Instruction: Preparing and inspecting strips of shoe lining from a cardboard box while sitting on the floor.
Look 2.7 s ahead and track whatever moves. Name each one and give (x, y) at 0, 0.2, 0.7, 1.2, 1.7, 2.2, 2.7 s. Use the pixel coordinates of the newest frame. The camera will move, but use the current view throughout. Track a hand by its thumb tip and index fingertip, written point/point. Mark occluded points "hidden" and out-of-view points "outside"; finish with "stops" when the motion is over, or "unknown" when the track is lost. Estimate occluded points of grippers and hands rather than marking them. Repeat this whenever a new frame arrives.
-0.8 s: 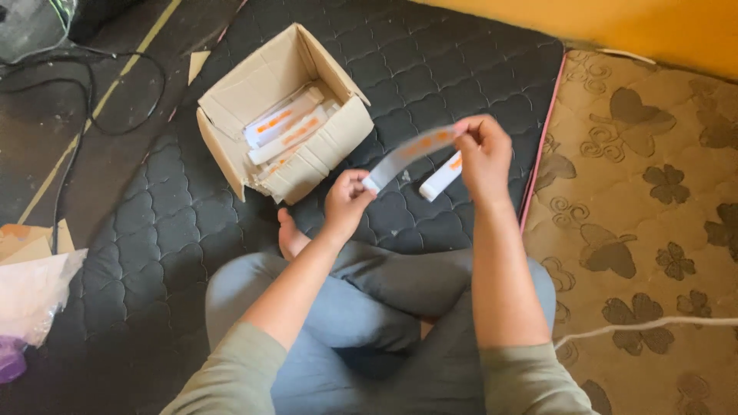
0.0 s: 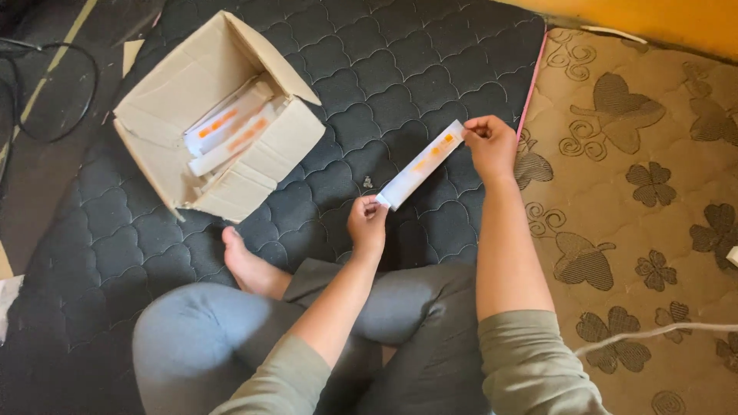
left hand: (384, 208)/(378, 200) (394, 203)/(386, 191) (392, 208)/(385, 195) (393, 207)/(386, 193) (405, 210)/(382, 182) (407, 206)/(389, 186) (405, 207)/(390, 186)
right hand: (467, 135)/(467, 126) (467, 135)/(466, 126) (462, 144)/(459, 133) (458, 148)/(462, 133) (451, 154)/(459, 133) (449, 160)/(462, 134) (442, 151)/(458, 120)

